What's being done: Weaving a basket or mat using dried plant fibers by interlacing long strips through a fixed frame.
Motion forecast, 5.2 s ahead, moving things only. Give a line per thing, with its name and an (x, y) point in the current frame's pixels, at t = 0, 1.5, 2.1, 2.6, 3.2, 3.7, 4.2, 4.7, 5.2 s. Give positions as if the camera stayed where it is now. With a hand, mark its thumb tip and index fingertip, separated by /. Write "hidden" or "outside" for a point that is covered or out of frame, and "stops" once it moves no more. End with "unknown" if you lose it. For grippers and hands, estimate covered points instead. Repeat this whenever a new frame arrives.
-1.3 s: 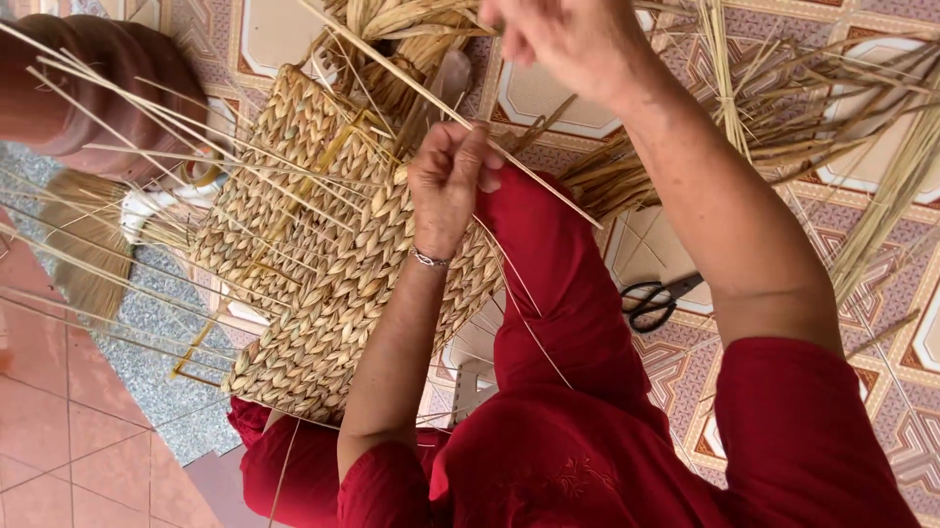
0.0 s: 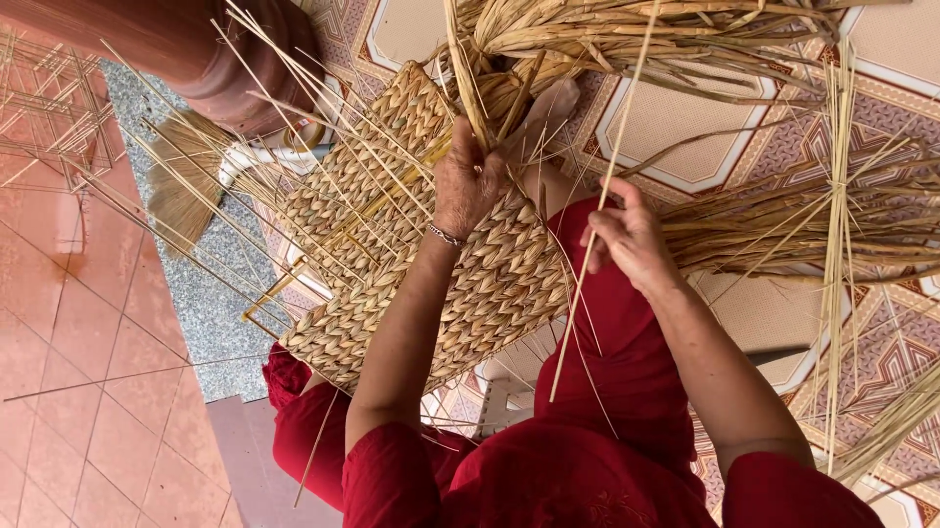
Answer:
woven basket on a yellow wire frame: (419, 242) (414, 244) (402, 253) (405, 257) (403, 262) (402, 262) (386, 271) stops
thin pale stick: (605, 198) (532, 223) (523, 230) (536, 231) (536, 229) (533, 233) (524, 246) stops
dark-tipped dried fiber strip: hidden (449, 216) (328, 245) (548, 333) (517, 331) (542, 329) (513, 340) (387, 149) (483, 95)
left hand: (497, 149)/(486, 126) (486, 177)/(485, 176) (460, 202)/(465, 200) (493, 234)/(493, 201) (487, 181)/(474, 173) (498, 195)/(489, 182) (441, 241)/(442, 240) (415, 321)/(431, 318) (471, 197)/(459, 188)
right hand: (598, 214)/(598, 183) (510, 182)/(512, 169) (494, 159)/(501, 164) (503, 166)/(501, 154) (500, 167)/(498, 188) (497, 169)/(509, 162) (504, 195)/(489, 179) (491, 202)/(483, 194) (494, 199)/(489, 193)

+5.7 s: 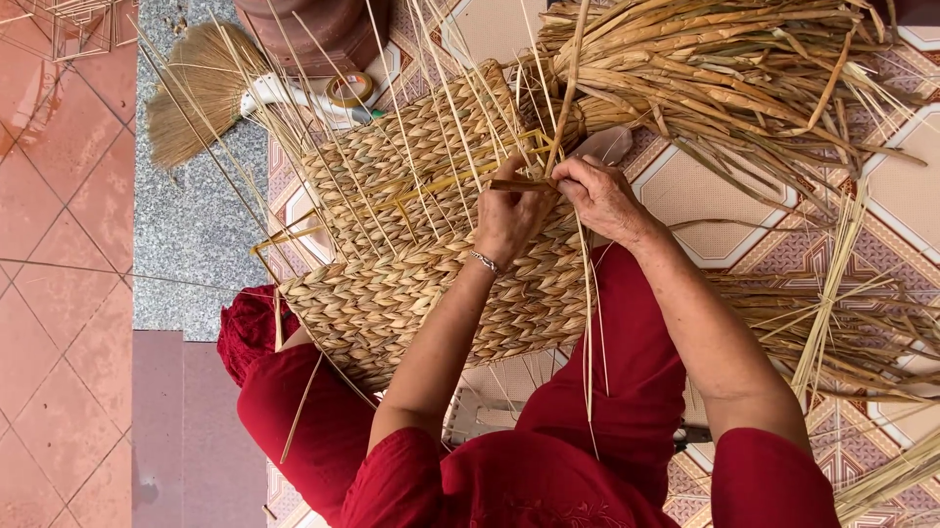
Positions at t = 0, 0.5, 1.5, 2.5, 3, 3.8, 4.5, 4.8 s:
woven basket on a yellow wire frame: (438, 232) (439, 233) (465, 217) (455, 233) (443, 217) (431, 221) (435, 215) (430, 213)
dark-tipped dried fiber strip: (570, 88) (406, 211) hidden hidden hidden hidden hidden hidden
long brown dried fiber strip: hidden hidden (748, 281) (702, 272) (301, 287) (397, 220) (409, 227) (378, 229)
left hand: (534, 184)/(524, 166) (519, 224)/(509, 188) (485, 204)/(485, 203) (577, 253)/(570, 232) (32, 306)/(40, 276) (550, 193)/(535, 172) (514, 245)/(506, 242) (463, 188)/(456, 178)
right hand: (560, 183)/(558, 177) (552, 187)/(547, 190) (706, 276)/(689, 268) (603, 249)/(621, 240) (563, 170)/(561, 156) (564, 200)/(570, 195) (554, 178)/(538, 175) (548, 198)/(539, 182)

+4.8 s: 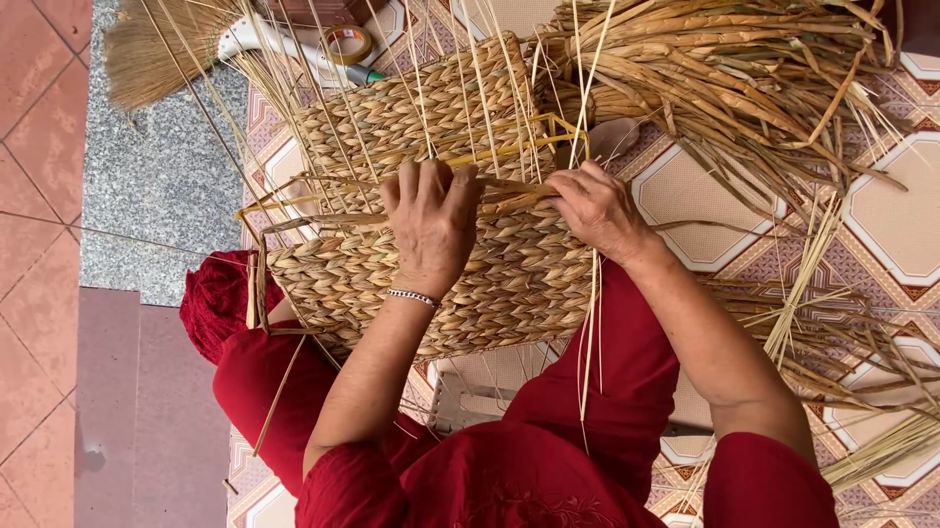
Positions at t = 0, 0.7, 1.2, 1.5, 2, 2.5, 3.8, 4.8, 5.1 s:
long brown dried fiber strip: (374, 219) (403, 299) (396, 303) (394, 304) (398, 319) (392, 167) (324, 264) (356, 288) (355, 319)
left hand: (474, 184)/(469, 173) (521, 179)/(524, 180) (503, 210)/(493, 166) (483, 232)/(493, 219) (494, 252)/(497, 231) (500, 210)/(511, 186) (478, 234)/(466, 220) (519, 207)/(505, 190) (488, 213)/(503, 222)
right hand: (556, 198)/(549, 181) (561, 186)/(561, 177) (566, 189)/(556, 195) (554, 185)/(563, 191) (555, 167)/(541, 167) (554, 190)/(547, 183) (538, 172)/(547, 154) (538, 208)/(535, 199) (530, 208)/(527, 197)

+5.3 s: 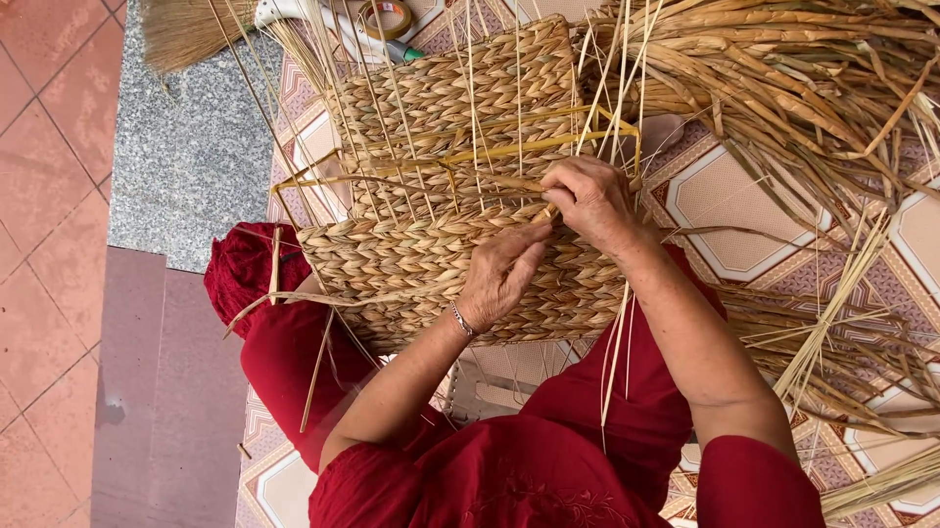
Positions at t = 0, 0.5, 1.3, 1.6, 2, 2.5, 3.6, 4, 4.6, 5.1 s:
long brown dried fiber strip: (367, 299) (367, 292) (277, 144) (281, 207) (334, 241) (319, 262) (347, 275) (349, 278) (351, 295) (342, 292)
left hand: (528, 240)/(544, 223) (495, 228)/(494, 201) (510, 213)/(518, 196) (525, 184)/(510, 179) (505, 232)/(501, 201) (470, 229)/(470, 212) (493, 197)/(491, 161) (491, 169)/(495, 169) (476, 219)/(476, 190) (462, 203)/(453, 208)
right hand: (542, 191)/(548, 187) (540, 182)/(551, 177) (541, 199)/(539, 191) (545, 196)/(541, 189) (527, 200)/(527, 199) (524, 176)/(533, 160) (525, 200)/(523, 186) (529, 197)/(525, 187) (521, 199)/(522, 197) (700, 156)/(701, 149)

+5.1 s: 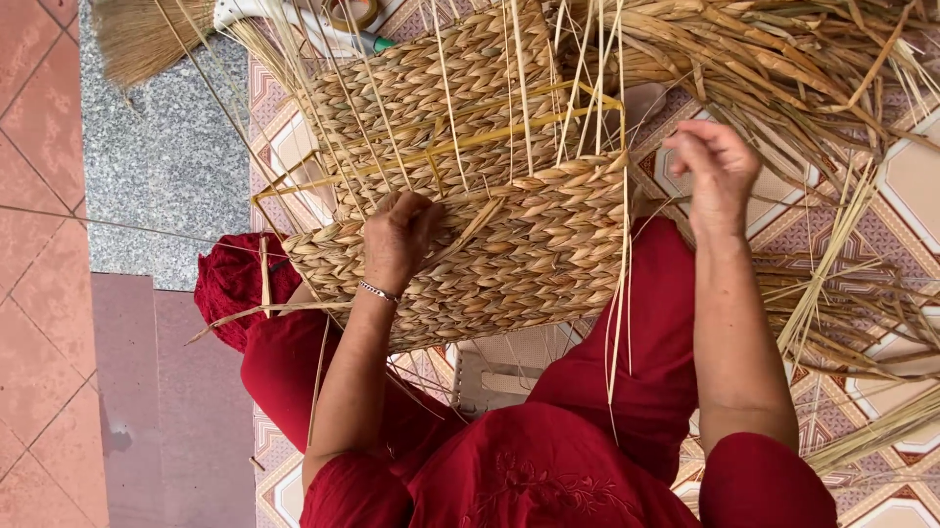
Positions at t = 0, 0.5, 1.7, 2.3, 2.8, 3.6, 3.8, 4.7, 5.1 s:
woven basket on a yellow wire frame: (455, 183) (450, 177) (440, 199) (463, 186) stops
long brown dried fiber strip: (323, 305) (320, 299) (297, 304) (352, 280) (330, 298) (326, 299) (328, 283) (227, 176) (311, 249)
tan dried fiber strip with a pale end: hidden hidden (509, 283) outside (340, 235) (352, 234) (342, 244) (365, 305) (351, 292)
left hand: (440, 205)/(431, 211) (427, 197)/(414, 200) (429, 225)/(444, 218) outside (479, 195)/(472, 184) (446, 252)/(447, 229) (419, 243)/(432, 212) (464, 226)/(476, 218) (412, 224)/(416, 212)
right hand: (674, 141)/(675, 133) (677, 239)/(689, 230) (493, 252)/(485, 246) (523, 174)/(523, 152) (508, 202)/(510, 196) (498, 165)/(485, 166) (494, 191)/(481, 179) (480, 190)/(475, 184) (479, 183)/(488, 189)

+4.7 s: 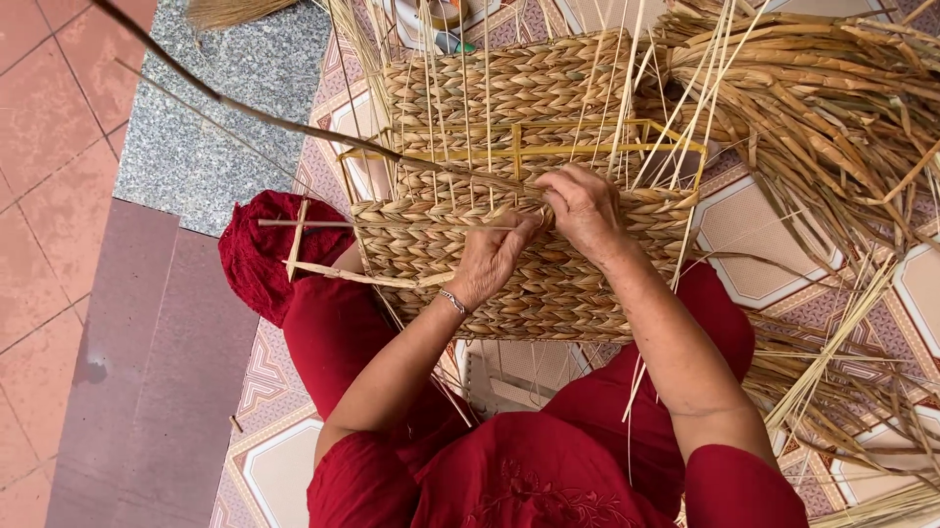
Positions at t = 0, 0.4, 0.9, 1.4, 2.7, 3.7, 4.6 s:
long brown dried fiber strip: (308, 129) (369, 217) (369, 214) (358, 210) (334, 205) (327, 202) (305, 179)
tan dried fiber strip with a pale end: (411, 282) (398, 267) (399, 256) (325, 137) (681, 143) (478, 182) (459, 177)
left hand: (529, 223)/(539, 219) (471, 213)/(479, 202) (506, 247)/(495, 219) (496, 205)/(514, 179) (508, 187)/(513, 164) (452, 192)/(452, 187) (420, 183)/(436, 190)
right hand: (544, 194)/(542, 187) (544, 187)/(551, 195) (544, 178)/(533, 175) (532, 192)/(534, 183) (545, 192)/(547, 158) (681, 189)/(686, 182) (701, 154)/(707, 152)

